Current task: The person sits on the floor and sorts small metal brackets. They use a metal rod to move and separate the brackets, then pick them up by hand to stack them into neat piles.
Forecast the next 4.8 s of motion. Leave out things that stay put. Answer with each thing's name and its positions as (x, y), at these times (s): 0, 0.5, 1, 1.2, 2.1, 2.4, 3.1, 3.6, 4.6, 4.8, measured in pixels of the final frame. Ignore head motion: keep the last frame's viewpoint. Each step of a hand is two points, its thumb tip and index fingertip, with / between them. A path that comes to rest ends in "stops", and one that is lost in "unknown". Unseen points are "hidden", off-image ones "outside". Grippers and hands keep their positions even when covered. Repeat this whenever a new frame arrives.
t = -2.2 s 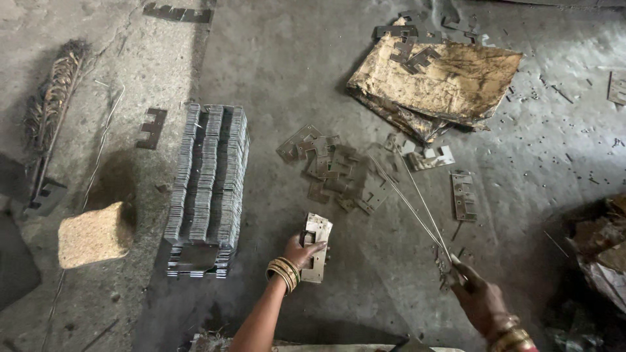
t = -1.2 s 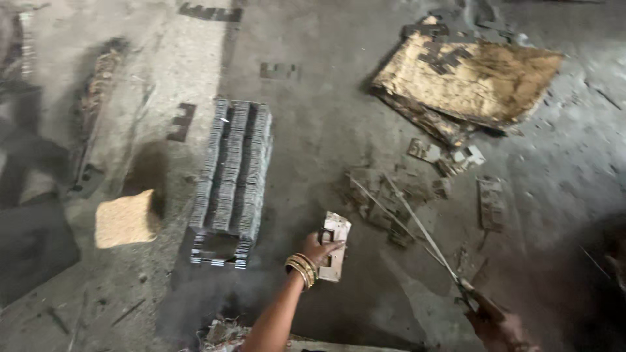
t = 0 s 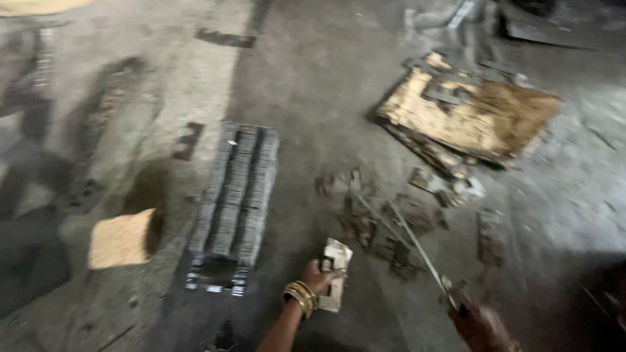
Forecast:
pair of hooked metal rods: (411, 244) (472, 245) (496, 283) (540, 263) outside (553, 327) (549, 307) stops
small stack of E-shaped metal brackets: (335, 275) (347, 274) (348, 271) (348, 271) (351, 274) (350, 274) (353, 275) (359, 275) (355, 286) (357, 288)
left hand: (343, 272)/(335, 270) (355, 270)/(351, 263) (357, 267)/(353, 259) (356, 267)/(353, 259) (360, 270)/(358, 262) (360, 270)/(357, 262) (362, 272)/(356, 264) (355, 263)/(353, 260) (322, 265)/(352, 269) (324, 265)/(359, 269)
right hand: (447, 306)/(448, 289) (477, 333)/(489, 314) outside/(521, 350) (522, 342)/(543, 325) outside outside (409, 254)/(432, 229) (409, 264)/(412, 244) (435, 250)/(421, 229) (440, 262)/(429, 236)

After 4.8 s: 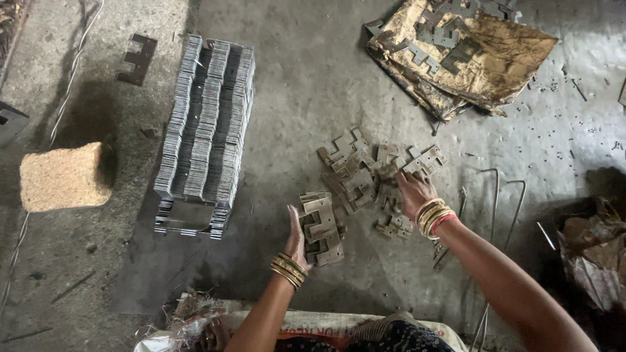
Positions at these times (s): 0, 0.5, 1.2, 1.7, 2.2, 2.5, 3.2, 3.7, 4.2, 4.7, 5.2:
small stack of E-shaped metal brackets: (321, 230) (332, 233) (339, 230) (337, 235) (342, 243) (343, 243) (345, 247) (342, 249) (340, 258) (349, 230) (347, 238)
dark E-shaped metal bracket: hidden hidden (415, 293) (415, 293) (415, 293) (415, 293) (413, 285) (400, 300) (343, 258) hidden hidden
left hand: (287, 207)/(323, 210) (307, 213)/(333, 217) (321, 216)/(336, 219) (334, 230)/(340, 228) (336, 225)/(341, 227) (340, 227)/(349, 234) (325, 215)/(338, 218) (325, 224)/(325, 218) (322, 224)/(338, 227) (344, 253)/(344, 237) (341, 248)/(333, 231)
right hand: (404, 203)/(396, 177) (393, 202)/(398, 189) (395, 210)/(398, 197) (398, 208)/(421, 191) (399, 220)/(414, 199) (400, 221)/(432, 193) (411, 288)/(423, 267) (416, 302)/(409, 292) (385, 242)/(375, 229) (399, 257)/(409, 218) (353, 261)/(364, 228)

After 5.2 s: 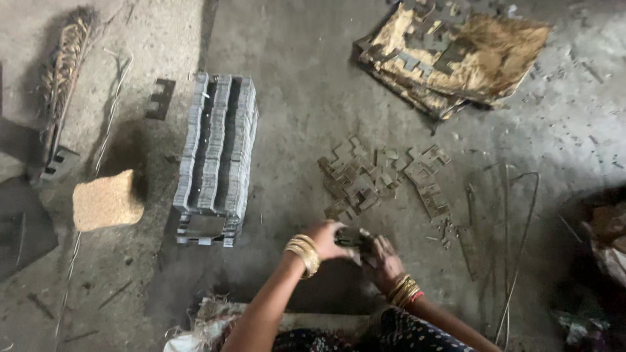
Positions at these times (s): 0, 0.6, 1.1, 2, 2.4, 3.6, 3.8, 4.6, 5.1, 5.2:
small stack of E-shaped metal brackets: (353, 241) (349, 244) (350, 246) (343, 253) (335, 241) (205, 215) (204, 215) (198, 209) stops
left hand: (347, 250)/(340, 234) (316, 230)/(321, 217) (338, 240)/(334, 225) (178, 202)/(179, 174) (175, 206)/(151, 187) (173, 189)/(164, 185) (171, 189)/(171, 179) (159, 183)/(155, 174) (313, 163)/(309, 149) (339, 168)/(335, 156)
right hand: (361, 262)/(368, 230) (362, 255)/(371, 223) (359, 260)/(367, 225) (355, 271)/(352, 239) (343, 255)/(339, 236) (210, 242)/(219, 198) (206, 240)/(213, 195) (258, 234)/(260, 199) (430, 196)/(440, 183) (438, 192)/(448, 180)

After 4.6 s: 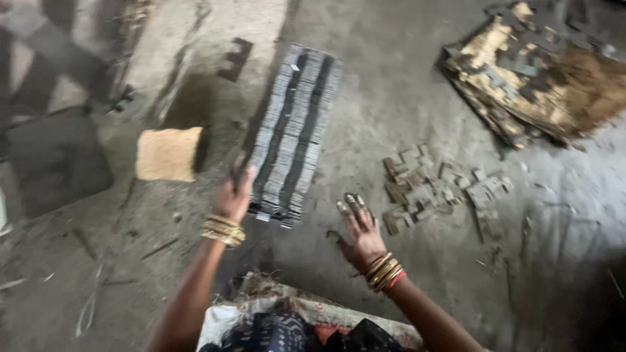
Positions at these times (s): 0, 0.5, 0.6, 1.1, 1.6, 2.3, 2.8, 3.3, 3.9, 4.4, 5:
small stack of E-shaped metal brackets: hidden hidden hidden hidden (444, 190) (458, 205) (461, 207) (402, 217) (389, 232) stops
gray E-shaped metal bracket: (491, 188) (491, 188) (491, 188) (503, 197) (503, 212) (484, 189) hidden hidden hidden hidden hidden
left hand: (252, 170)/(245, 160) (413, 176)/(408, 161) (429, 184)/(425, 172) (435, 200)/(446, 197) (444, 189)/(445, 188) (474, 180)/(468, 178) (447, 176)/(448, 185) (395, 192)/(413, 207) (384, 200)/(395, 213) (380, 204)/(385, 204) (389, 210)/(391, 211)
right hand: (335, 235)/(343, 201) (499, 225)/(512, 214) (507, 222)/(519, 212) (529, 197)/(518, 178) (527, 222)/(528, 211) (524, 208)/(519, 181) (511, 197)/(507, 179) (507, 216)/(509, 214) (428, 187)/(412, 170) (446, 199)/(435, 175) (458, 203)/(442, 189)

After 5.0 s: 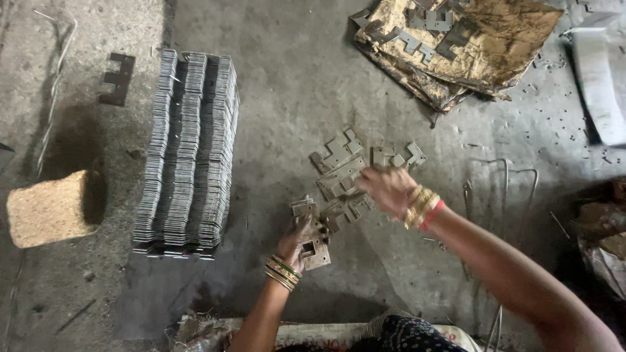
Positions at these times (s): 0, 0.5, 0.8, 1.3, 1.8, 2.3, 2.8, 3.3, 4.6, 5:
small stack of E-shaped metal brackets: (311, 235) (319, 231) (323, 226) (319, 231) (320, 235) (310, 238) (318, 236) (317, 235) (305, 239) (305, 238)
left hand: (306, 216)/(313, 213) (310, 213)/(321, 212) (313, 215)/(318, 209) (295, 213)/(313, 215) (291, 213)/(313, 211) (282, 218)/(296, 214) (288, 214)/(309, 212) (285, 215)/(310, 209) (279, 219)/(304, 214) (274, 218)/(308, 217)
right hand: (374, 193)/(356, 182) (376, 177)/(398, 158) (383, 180)/(388, 176) (407, 175)/(388, 158) (398, 197)/(397, 183) (393, 186)/(395, 170) (390, 192)/(403, 172) (361, 209)/(366, 197) (356, 219)/(350, 202) (367, 182)/(362, 166)

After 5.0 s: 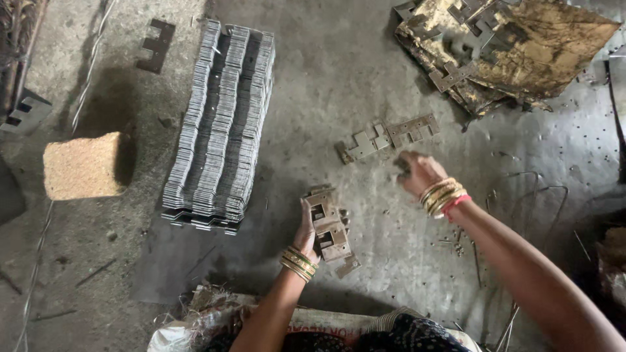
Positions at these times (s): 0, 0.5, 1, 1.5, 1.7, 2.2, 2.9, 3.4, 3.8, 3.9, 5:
small stack of E-shaped metal brackets: (328, 226) (325, 226) (332, 223) (326, 221) (332, 222) (351, 223) (358, 234) (371, 240) (374, 243) (374, 246) (356, 230)
rusty E-shaped metal bracket: (413, 129) (411, 142) (334, 221) hidden hidden hidden hidden hidden hidden hidden hidden
gray E-shaped metal bracket: (364, 145) (364, 145) (364, 145) (379, 215) (334, 222) hidden hidden hidden hidden hidden hidden
left hand: (301, 202)/(332, 207) (297, 202)/(329, 208) (307, 203)/(332, 205) (303, 200)/(337, 206) (310, 200)/(341, 205) (369, 227)/(366, 214) (348, 215)/(346, 211) (340, 213)/(351, 203) (362, 235)/(359, 225) (362, 236)/(361, 231) (171, 212)/(155, 188)
right hand: (396, 178)/(393, 161) (420, 150)/(413, 133) (370, 174)/(365, 156) (392, 208)/(379, 189) (414, 221)/(405, 208) (398, 235)/(405, 205) (382, 258)/(389, 235) (379, 258)/(396, 227) (381, 260)/(387, 230) (379, 262)/(386, 231) (372, 241)/(371, 211)

